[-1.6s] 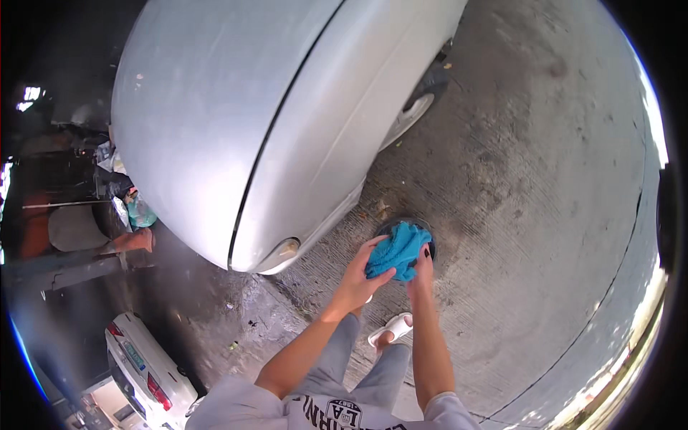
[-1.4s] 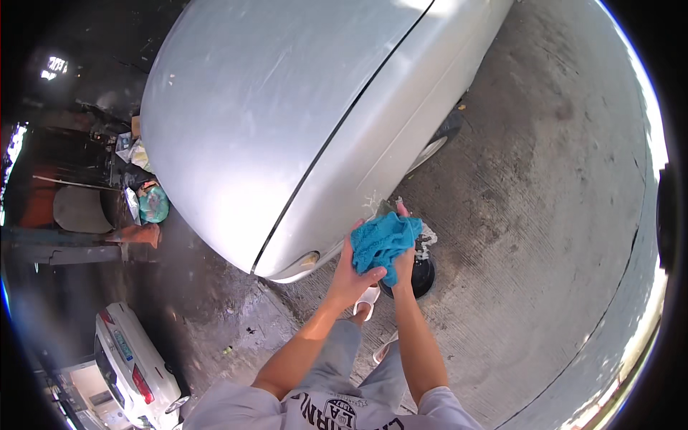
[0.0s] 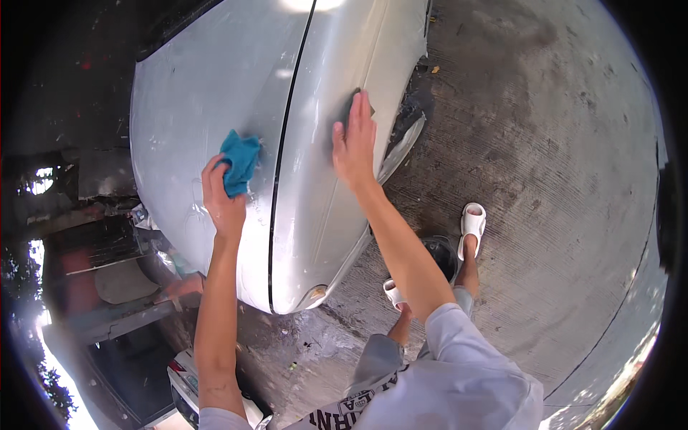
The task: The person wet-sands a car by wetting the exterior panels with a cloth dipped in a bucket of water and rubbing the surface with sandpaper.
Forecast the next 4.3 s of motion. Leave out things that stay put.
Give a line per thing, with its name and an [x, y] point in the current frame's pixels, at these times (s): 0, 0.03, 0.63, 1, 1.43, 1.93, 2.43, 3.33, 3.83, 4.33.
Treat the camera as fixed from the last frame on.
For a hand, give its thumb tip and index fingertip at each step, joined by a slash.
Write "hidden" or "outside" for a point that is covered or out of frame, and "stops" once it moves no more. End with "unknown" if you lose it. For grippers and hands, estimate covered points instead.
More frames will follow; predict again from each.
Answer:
blue cloth: [239, 162] [223, 152] [217, 137] [205, 134] [207, 131] [208, 130] [204, 125] [212, 86] [221, 78] [213, 84]
dark sandpaper piece: [359, 105] [343, 127] [335, 214] [361, 130] [383, 105] [363, 126] [344, 181] [312, 275] [327, 262] [279, 293]
left hand: [242, 183]/[232, 165] [230, 171]/[214, 152] [239, 139]/[210, 138] [233, 135]/[203, 134] [232, 134]/[203, 133] [233, 137]/[203, 135] [231, 131]/[203, 128] [232, 110]/[204, 105] [239, 104]/[213, 98] [232, 108]/[222, 99]
right hand: [341, 132]/[363, 105] [314, 145]/[340, 113] [313, 228]/[334, 202] [336, 163]/[358, 136] [360, 114]/[382, 94] [341, 140]/[363, 115] [317, 196]/[343, 169] [298, 278]/[318, 264] [306, 263]/[333, 247] [263, 306]/[264, 287]

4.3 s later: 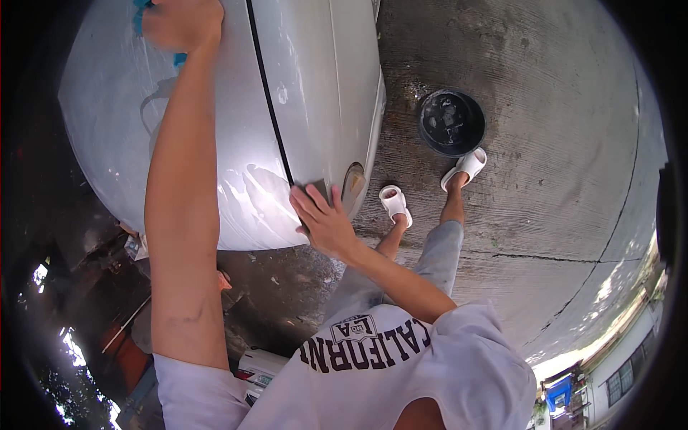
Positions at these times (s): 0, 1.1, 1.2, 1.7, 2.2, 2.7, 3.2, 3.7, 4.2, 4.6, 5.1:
blue cloth: [145, 16] [173, 55] [181, 48] [171, 52] [161, 61] [249, 63] [173, 112] [181, 102] [177, 105] [184, 96] [182, 101]
dark sandpaper piece: [313, 200] [320, 75] [327, 42] [320, 110] [316, 137] [313, 164] [320, 173] [323, 71] [315, 111] [283, 29] [307, 21]
left hand: [175, 7]/[160, 11] outside/[151, 1] outside outside outside/[140, 7] [269, 69]/[252, 66] [198, 109]/[170, 120] [205, 98]/[175, 109] [201, 104]/[171, 115] [208, 97]/[177, 106] [204, 102]/[177, 113]
right hand: [300, 231]/[290, 200] [296, 107]/[313, 59] [302, 107]/[323, 60] [291, 148]/[304, 102] [407, 214]/[404, 193] [294, 190]/[299, 155] [305, 197]/[306, 165] [303, 175]/[315, 135] [293, 143]/[306, 99] [269, 73]/[281, 32] [286, 49]/[298, 6]

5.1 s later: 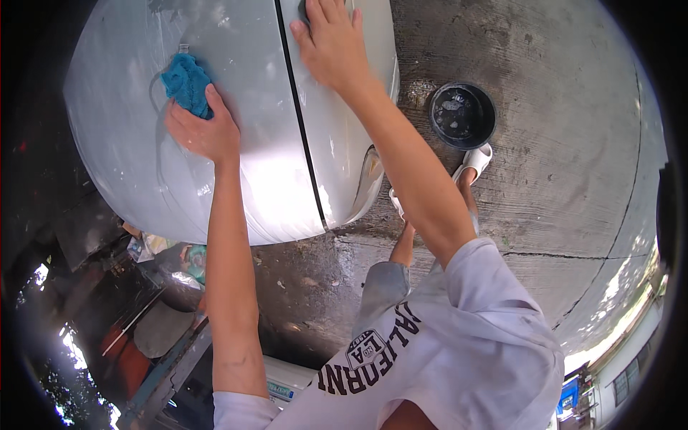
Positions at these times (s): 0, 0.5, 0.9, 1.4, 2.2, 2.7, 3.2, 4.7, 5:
blue cloth: [187, 85] [185, 92] [195, 82] outside [189, 37] [190, 35] [184, 40] [176, 47] [176, 49]
dark sandpaper piece: [316, 9] [315, 73] outside [307, 19] outside outside [377, 24] [342, 126] [341, 166]
left hand: [210, 86]/[182, 97] [211, 90]/[181, 103] [228, 78]/[195, 84] outside [214, 37]/[180, 46] [217, 34]/[181, 42] [209, 39]/[175, 52] [199, 44]/[161, 58] [199, 48]/[165, 60]
right hand: [295, 35]/outside [291, 113]/[296, 65] [307, 19]/outside [283, 61]/[292, 16] [279, 18]/outside outside [352, 43]/[377, 19] [324, 140]/[343, 117] [323, 168]/[344, 144]

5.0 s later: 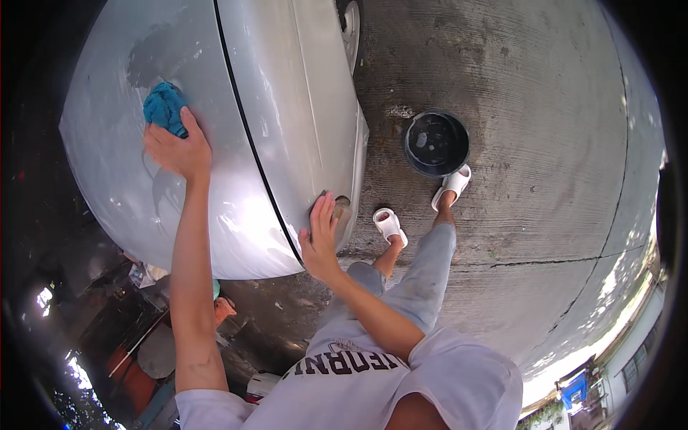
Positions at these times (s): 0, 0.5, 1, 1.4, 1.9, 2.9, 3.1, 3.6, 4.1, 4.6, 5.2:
blue cloth: [166, 109] [171, 109] [174, 110] [261, 57] outside outside outside outside outside outside hidden
dark sandpaper piece: [323, 210] [309, 164] [304, 170] [310, 102] outside outside outside outside outside outside hidden
left hand: [187, 108]/[157, 119] [193, 107]/[165, 116] [203, 102]/[170, 107] [288, 67]/[283, 59] outside outside outside outside outside unknown
right hand: [306, 213]/[326, 188] [293, 196]/[296, 155] [280, 202]/[290, 161] [286, 126]/[304, 87] [303, 14]/outside outside [293, 11]/outside [288, 13]/outside outside [257, 6]/outside unknown

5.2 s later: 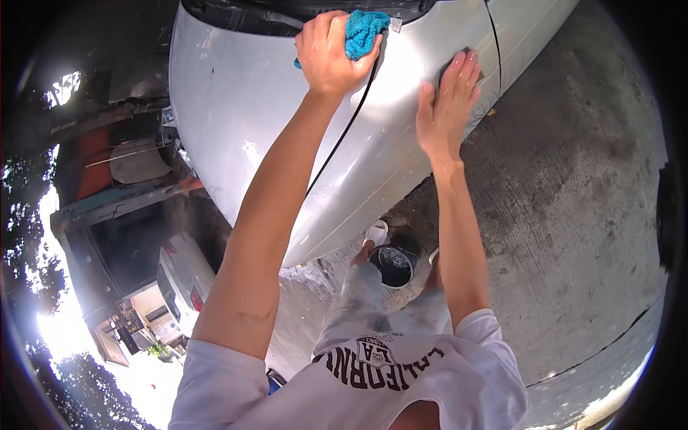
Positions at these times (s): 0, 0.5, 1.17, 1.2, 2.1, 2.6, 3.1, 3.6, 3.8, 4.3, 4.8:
blue cloth: [360, 34] [351, 31] [364, 34] [365, 34] [369, 25] [345, 23] [342, 22] [314, 29] [321, 24] [307, 25] [319, 26]
dark sandpaper piece: [459, 70] [474, 46] [357, 187] [371, 169] [412, 54] [374, 119] [366, 180] [389, 174] [470, 127] [425, 155] [371, 189]
left hand: [378, 37]/[354, 19] [367, 34]/[346, 17] [382, 33]/[358, 16] [381, 33]/[357, 16] [389, 23]/[362, 9] [361, 21]/[336, 12] [360, 25]/[335, 14] [322, 25]/[302, 22] [330, 22]/[312, 18] [318, 19]/[297, 15] [330, 23]/[310, 19]
right hand: [421, 82]/[460, 55] [430, 63]/[468, 38] [345, 178]/[373, 155] [342, 180]/[367, 154] [378, 79]/[396, 43] [339, 137]/[359, 105] [334, 187]/[369, 166] [373, 170]/[403, 155] [461, 125]/[475, 121] [411, 152]/[429, 145] [341, 200]/[367, 177]

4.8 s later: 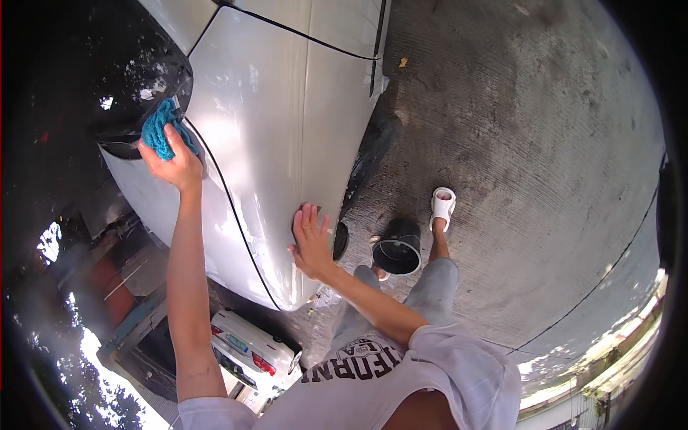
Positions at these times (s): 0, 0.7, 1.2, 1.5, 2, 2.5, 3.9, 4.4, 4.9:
blue cloth: [165, 130] [166, 130] [154, 139] [183, 120] [200, 96] [165, 135] [158, 128] [157, 135] [161, 134]
dark sandpaper piece: [305, 220] [350, 101] [349, 70] [345, 115] [371, 41] [348, 122] [372, 56] [326, 137] [308, 157]
left hand: [168, 124]/[157, 129] [169, 120]/[157, 127] [159, 131]/[152, 135] [198, 107]/[169, 115] [213, 70]/[188, 79] [171, 124]/[156, 131] [156, 123]/[147, 126] [156, 128]/[146, 132] [163, 124]/[151, 129]
right hand: [284, 244]/[296, 211] [335, 92]/[355, 82] [338, 59]/[353, 56] [329, 107]/[356, 85] [352, 22]/[350, 33] [336, 120]/[357, 94] [352, 48]/[371, 47] [298, 159]/[324, 126] [287, 194]/[294, 150]

